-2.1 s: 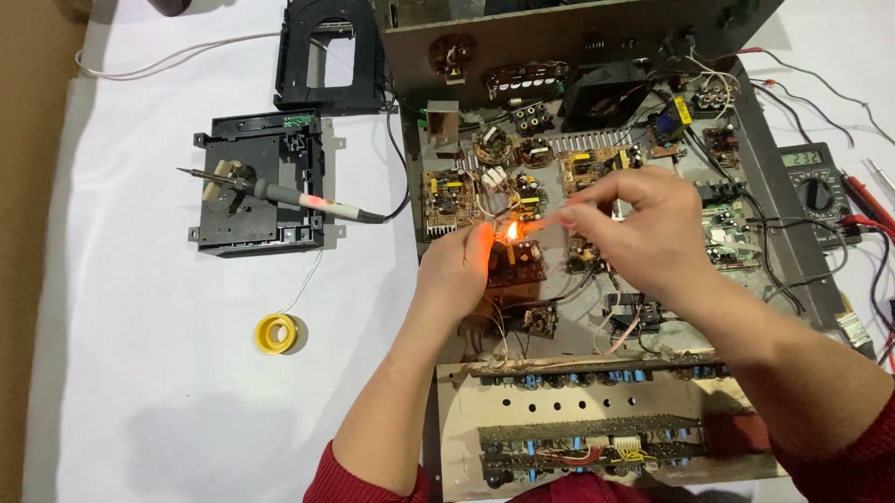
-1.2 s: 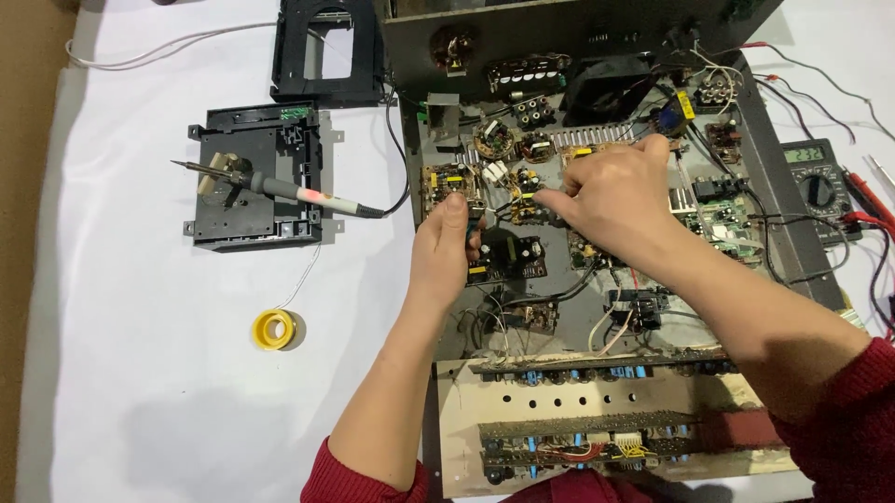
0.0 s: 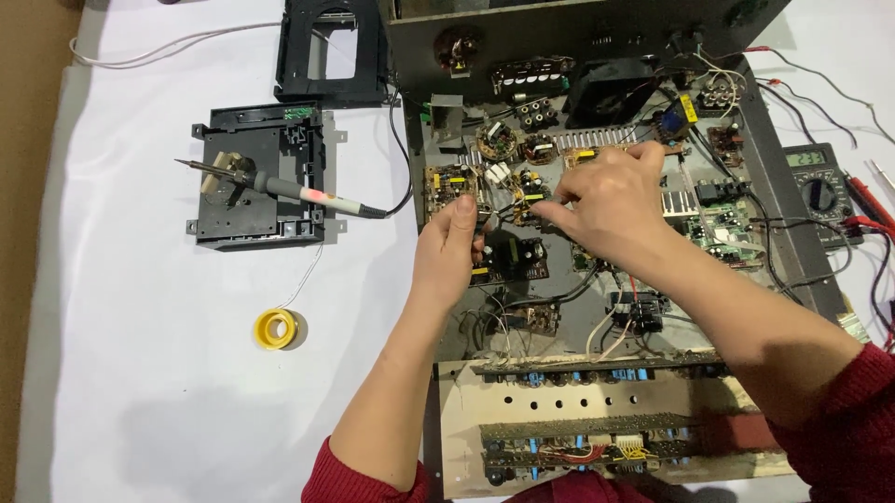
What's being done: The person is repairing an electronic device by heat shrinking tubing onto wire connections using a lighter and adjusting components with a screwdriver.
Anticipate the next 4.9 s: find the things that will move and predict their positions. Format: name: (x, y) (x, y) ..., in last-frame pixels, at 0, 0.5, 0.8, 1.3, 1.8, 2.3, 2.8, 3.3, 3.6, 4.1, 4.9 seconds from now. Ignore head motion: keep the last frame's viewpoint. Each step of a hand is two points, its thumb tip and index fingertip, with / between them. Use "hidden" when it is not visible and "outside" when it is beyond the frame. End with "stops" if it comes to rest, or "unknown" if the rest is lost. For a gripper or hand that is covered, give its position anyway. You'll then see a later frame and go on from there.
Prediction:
teal lighter: (481, 233) (483, 232) (478, 229) (521, 172) (487, 174) (484, 177) (490, 180) (495, 177) (493, 178) (495, 182) (503, 205)
translucent glue stick: hidden (551, 200) (622, 148) (635, 171) (574, 153) (556, 150) (546, 145) (546, 146) (550, 141) (550, 143) (564, 162)
left hand: (464, 201)/(481, 212) (464, 197)/(489, 217) (479, 203)/(489, 229) (528, 144)/(522, 186) (485, 148)/(501, 182) (482, 143)/(497, 182) (482, 162)/(495, 173) (484, 157)/(491, 157) (483, 158)/(498, 182) (480, 155)/(495, 181) (498, 218)/(504, 197)
right hand: (540, 205)/(566, 206) (546, 177)/(566, 192) (632, 153)/(635, 143) (654, 185)/(651, 159) (593, 154)/(581, 144) (580, 152)/(570, 141) (568, 156)/(563, 136) (563, 160)/(562, 133) (566, 154)/(567, 125) (570, 148)/(572, 125) (575, 161)/(577, 162)

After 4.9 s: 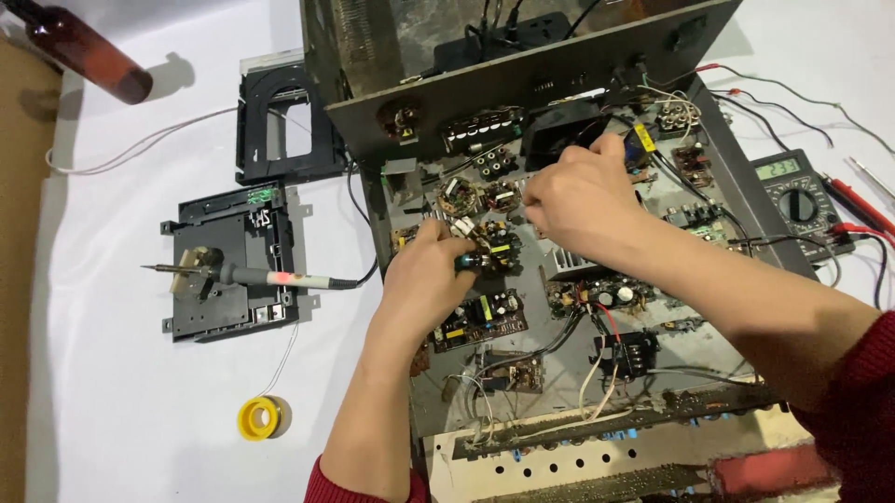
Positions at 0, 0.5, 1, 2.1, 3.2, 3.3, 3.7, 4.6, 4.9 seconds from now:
teal lighter: (468, 260) (467, 260) (468, 259) (433, 226) (452, 231) (452, 233) (377, 230) (353, 221) (356, 222)
translucent glue stick: (524, 207) (514, 207) (506, 209) (531, 151) (481, 194) (479, 194) (495, 194) (488, 267) (489, 266)
left hand: (464, 274)/(469, 251) (465, 275)/(466, 252) (467, 276)/(464, 251) (454, 223)/(455, 228) (435, 215)/(461, 239) (435, 213)/(462, 241) (337, 204)/(400, 216) (287, 218)/(372, 204) (292, 217)/(376, 204)
right hand: (536, 204)/(537, 205) (529, 214)/(529, 209) (525, 216)/(522, 209) (544, 145)/(550, 159) (494, 175)/(502, 179) (493, 175)/(501, 179) (498, 183)/(508, 189) (492, 261)/(505, 252) (493, 263)/(505, 252)

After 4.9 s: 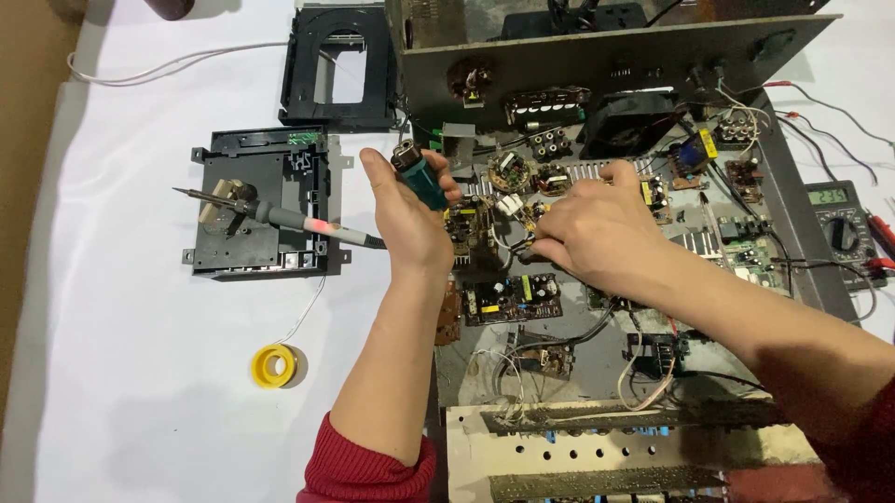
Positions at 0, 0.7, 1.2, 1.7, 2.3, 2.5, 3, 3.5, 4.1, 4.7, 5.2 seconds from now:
translucent glue stick: (529, 247) (527, 248) (528, 248) (527, 248) (525, 248) (526, 246) (533, 239) (544, 229) (531, 242) (535, 247) (539, 249)
left hand: (356, 159)/(440, 162) (359, 156)/(441, 164) (360, 156)/(442, 165) (364, 155)/(443, 165) (367, 155)/(446, 166) (368, 154)/(445, 167) (371, 155)/(447, 168) (374, 153)/(449, 168) (377, 153)/(450, 168) (381, 154)/(451, 166) (385, 152)/(453, 166)
right hand: (535, 245)/(547, 237) (533, 245)/(545, 236) (533, 246)/(543, 236) (531, 248)/(541, 237) (531, 249)/(545, 240) (530, 246)/(550, 240) (542, 233)/(570, 234) (548, 221)/(569, 226) (536, 237)/(554, 231) (538, 248)/(553, 240) (539, 250)/(560, 249)

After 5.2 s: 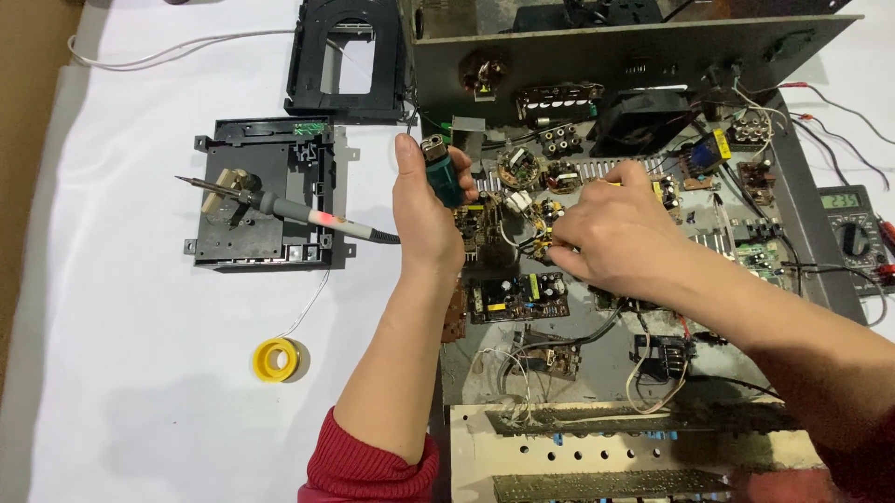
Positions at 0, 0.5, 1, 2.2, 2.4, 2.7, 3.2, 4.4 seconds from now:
teal lighter: (442, 169) (443, 169) (443, 170) (435, 167) (377, 158) (391, 156) (436, 176) (443, 170)
translucent glue stick: (547, 247) (537, 246) (538, 250) (829, 215) (651, 256) (574, 254) (553, 256) (541, 259)
left hand: (395, 144)/(463, 161) (396, 142)/(465, 161) (397, 142)/(466, 161) (392, 139)/(449, 153) (331, 137)/(395, 143) (354, 127)/(400, 142) (450, 194)/(441, 189) (465, 182)/(441, 195)
right hand: (547, 248)/(568, 247) (539, 251)/(549, 244) (546, 257)/(544, 248) (844, 218)/(829, 218) (696, 243)/(692, 230) (588, 266)/(589, 254) (569, 221)/(568, 239) (547, 240)/(561, 250)

